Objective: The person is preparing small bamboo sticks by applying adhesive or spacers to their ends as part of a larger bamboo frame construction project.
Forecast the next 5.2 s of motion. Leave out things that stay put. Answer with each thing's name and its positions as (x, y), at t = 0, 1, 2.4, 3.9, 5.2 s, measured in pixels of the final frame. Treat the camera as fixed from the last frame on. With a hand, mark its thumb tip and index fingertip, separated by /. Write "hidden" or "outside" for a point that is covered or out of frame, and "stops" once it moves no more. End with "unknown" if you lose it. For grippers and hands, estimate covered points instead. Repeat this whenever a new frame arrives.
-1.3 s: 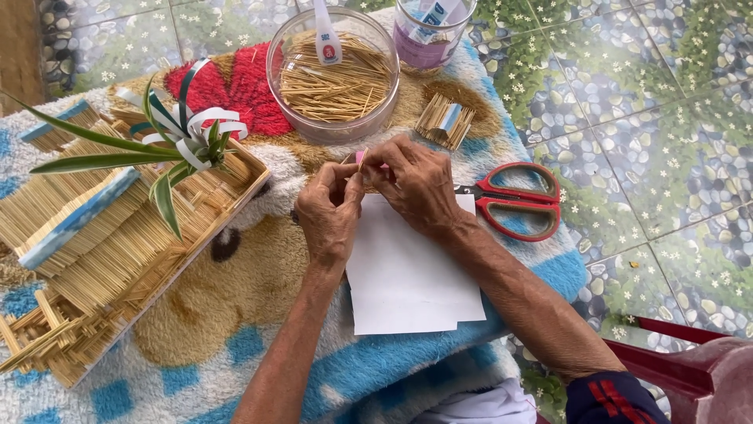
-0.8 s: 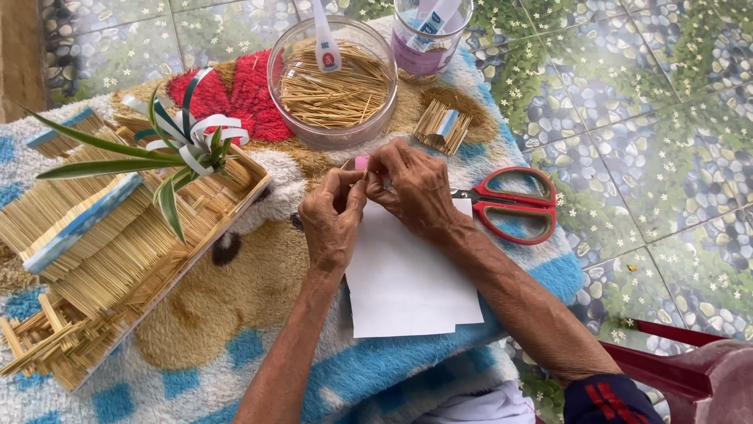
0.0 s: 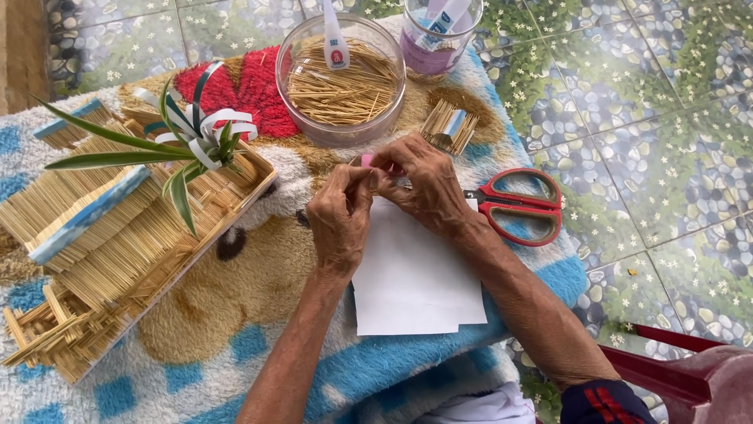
short bamboo stick piece: hidden (364, 178) hidden (341, 159) (333, 159)
thin bamboo toothpick: hidden (375, 170) (375, 169) (359, 174) (345, 182)
left hand: (369, 168)/(372, 176) (371, 172)/(372, 176) (368, 172)/(370, 174) (335, 163)/(334, 159) (327, 167)/(326, 165)
right hand: (372, 170)/(373, 164) (381, 172)/(379, 163) (395, 158)/(380, 158) (379, 162)/(377, 164) (336, 238)/(334, 224)

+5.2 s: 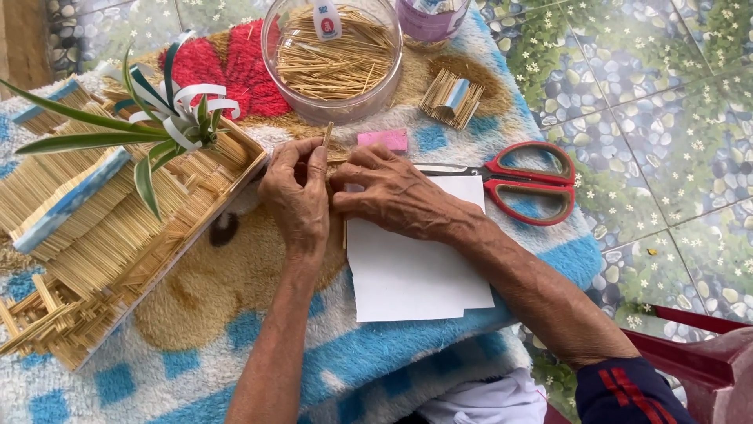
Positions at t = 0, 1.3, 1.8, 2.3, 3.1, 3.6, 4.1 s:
red-handled scissors: (506, 178) (506, 178) (506, 178) (506, 178) (506, 178) (510, 182) (548, 168)
short bamboo stick piece: (327, 137) (343, 145) (339, 143) (364, 149) (364, 146) (375, 152) (366, 146)
left hand: (321, 145)/(320, 143) (355, 146)/(346, 141) (353, 147)/(347, 148) (373, 157)/(373, 161) (368, 154)/(368, 152) (375, 161)/(375, 159) (370, 168)/(372, 148)
right hand: (330, 220)/(329, 206) (359, 146)/(361, 149) (358, 147)/(361, 145) (363, 143)/(367, 144) (461, 75)/(455, 72) (519, 206)/(520, 172) (542, 192)/(552, 161)

